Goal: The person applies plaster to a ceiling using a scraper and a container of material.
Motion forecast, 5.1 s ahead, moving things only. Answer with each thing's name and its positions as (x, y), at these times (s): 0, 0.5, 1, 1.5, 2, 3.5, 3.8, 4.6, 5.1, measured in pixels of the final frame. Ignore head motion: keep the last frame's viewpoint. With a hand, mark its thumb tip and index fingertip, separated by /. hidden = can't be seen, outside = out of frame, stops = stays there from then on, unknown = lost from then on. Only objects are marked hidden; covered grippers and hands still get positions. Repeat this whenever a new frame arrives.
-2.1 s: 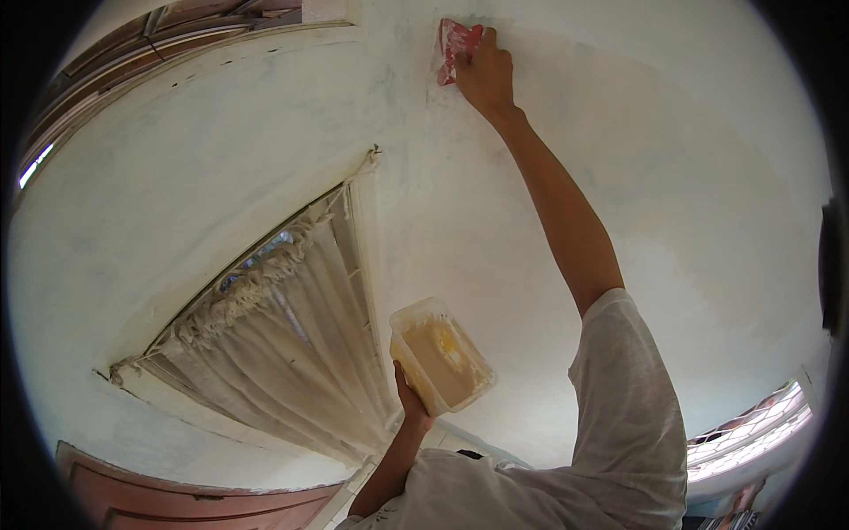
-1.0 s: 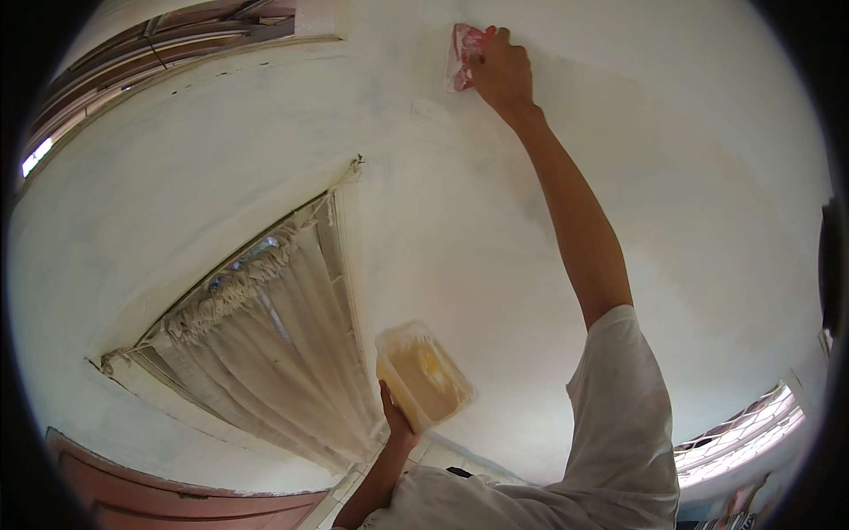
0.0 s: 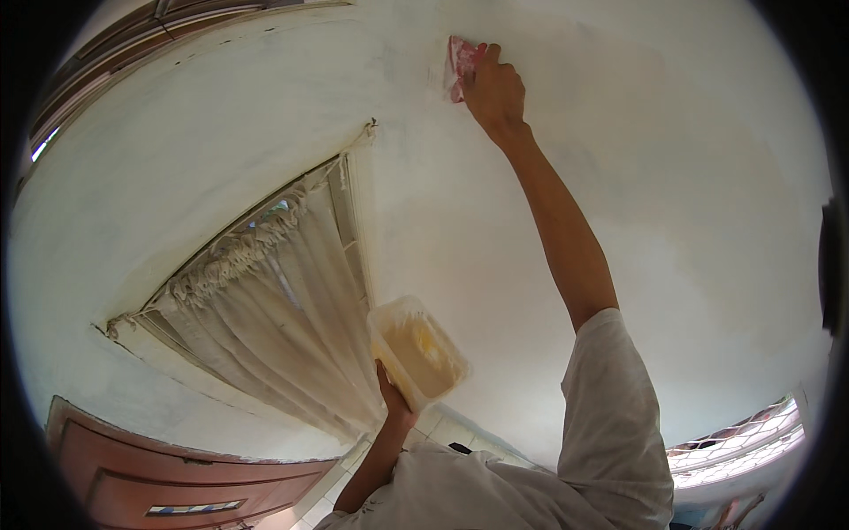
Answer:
red plastic scraper: (460, 66) (489, 92) (492, 98) (486, 107) (444, 63) (583, 133) (496, 78) (600, 106) (474, 20)
right hand: (472, 71)/(492, 62) (494, 99)/(515, 87) (501, 109)/(522, 97) (523, 114)/(503, 101) (470, 88)/(454, 85) (586, 142)/(592, 149) (502, 82)/(513, 85) (598, 126)/(602, 109) (476, 56)/(459, 33)

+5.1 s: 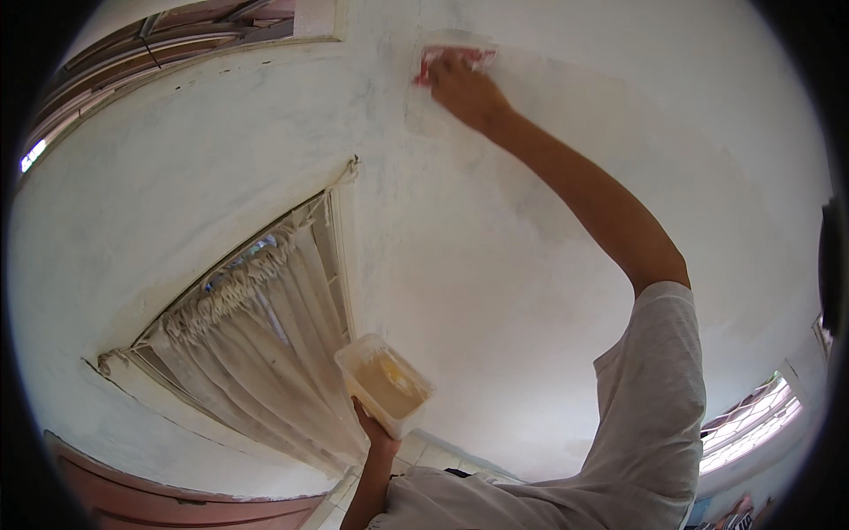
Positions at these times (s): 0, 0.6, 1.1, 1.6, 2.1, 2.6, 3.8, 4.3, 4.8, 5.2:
red plastic scraper: (448, 60) (443, 45) (426, 262) (423, 72) (417, 125) (439, 268) (470, 408) (501, 405) (474, 413) (463, 403)
clear plastic container of plaster: (385, 384) (392, 383) (392, 384) (394, 387) (397, 384) (389, 392) (434, 415) (448, 413) (463, 411) (441, 409)
left hand: (354, 399)/(375, 383) (358, 396)/(380, 380) (358, 397)/(381, 382) (357, 399)/(381, 384) (360, 395)/(385, 381) (351, 405)/(374, 391) (405, 409)/(433, 399) unknown
right hand: (448, 94)/(434, 72) (471, 70)/(441, 52) (444, 260)/(429, 248) (441, 92)/(426, 77) (452, 142)/(418, 130) (447, 282)/(436, 265) (485, 411)/(484, 399) (522, 403)/(513, 396) (485, 418)/(482, 407) (471, 418)/(471, 410)

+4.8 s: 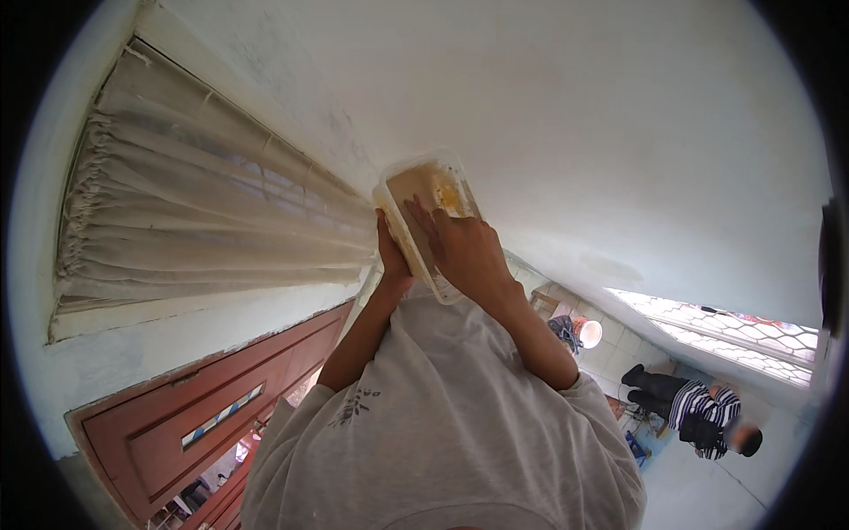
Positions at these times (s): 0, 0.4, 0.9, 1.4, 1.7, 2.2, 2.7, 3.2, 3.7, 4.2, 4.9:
red plastic scraper: (423, 223) (409, 208) (400, 196) (363, 222) (373, 204) (403, 190) (453, 136) outside hidden outside (323, 14)
clear plastic container of plaster: (428, 212) (401, 210) (391, 212) (382, 211) (382, 212) (377, 211) (395, 180) (369, 136) (377, 110) (378, 118) (392, 114)
left hand: (380, 213)/(409, 195) (358, 215)/(389, 196) (348, 206)/(381, 185) (383, 228)/(380, 198) (366, 223)/(376, 200) (365, 197)/(397, 185) (352, 179)/(386, 161) (314, 153)/(350, 128) (319, 133)/(354, 106) (327, 138)/(364, 112) (341, 135)/(376, 109)
right hand: (439, 231)/(435, 213) (420, 230)/(420, 217) (406, 213)/(414, 210) (379, 236)/(386, 225) (383, 228)/(390, 219) (422, 193)/(432, 172) (456, 154)/(411, 140) outside unknown

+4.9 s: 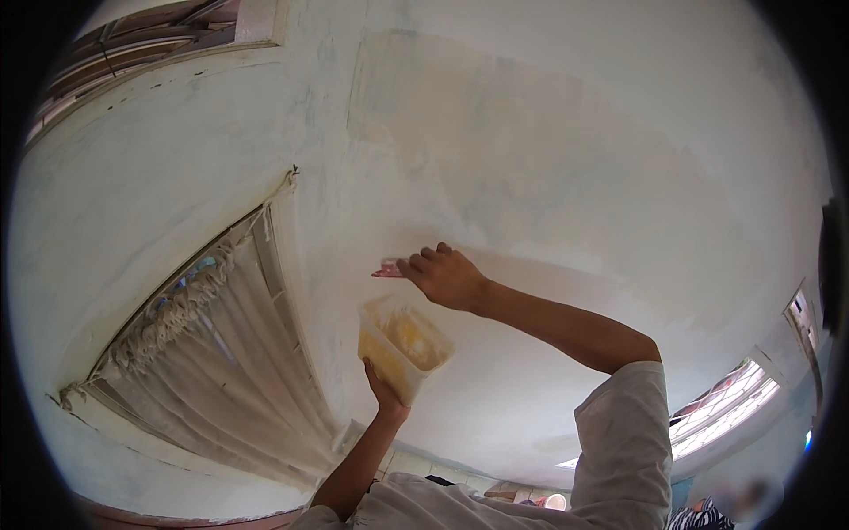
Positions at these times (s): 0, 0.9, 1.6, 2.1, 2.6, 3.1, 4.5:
red plastic scraper: (391, 269) (409, 258) (437, 264) (483, 119) (456, 328) (458, 383) (467, 403)
clear plastic container of plaster: (403, 347) (413, 351) (417, 350) (418, 351) (406, 369) (403, 406) (422, 409)
left hand: (366, 358)/(388, 341) (373, 359)/(395, 345) (380, 358)/(402, 344) (381, 358)/(403, 344) (364, 375)/(384, 362) (369, 397)/(387, 389) (391, 407)/(412, 401)
right hand: (425, 268)/(406, 254) (441, 264)/(419, 244) (453, 276)/(436, 255) (499, 153)/(481, 127) (476, 327)/(466, 329) (474, 387)/(474, 384) (475, 419)/(483, 417)

